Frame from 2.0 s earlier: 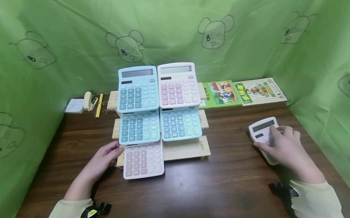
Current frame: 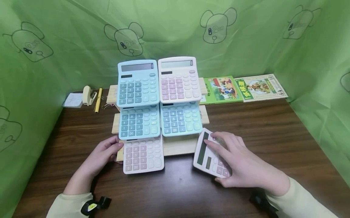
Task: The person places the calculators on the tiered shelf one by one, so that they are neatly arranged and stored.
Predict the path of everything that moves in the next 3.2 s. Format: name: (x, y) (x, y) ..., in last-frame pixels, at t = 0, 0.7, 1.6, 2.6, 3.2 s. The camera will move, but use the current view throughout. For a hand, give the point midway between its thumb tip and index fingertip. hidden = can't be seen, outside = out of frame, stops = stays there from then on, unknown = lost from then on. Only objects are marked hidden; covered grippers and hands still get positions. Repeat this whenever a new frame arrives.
white calculator with pink keys: (214, 156) (199, 155) (186, 154) (183, 149) (183, 147)
right hand: (211, 162) (194, 159) (191, 163) (186, 159) (186, 157)

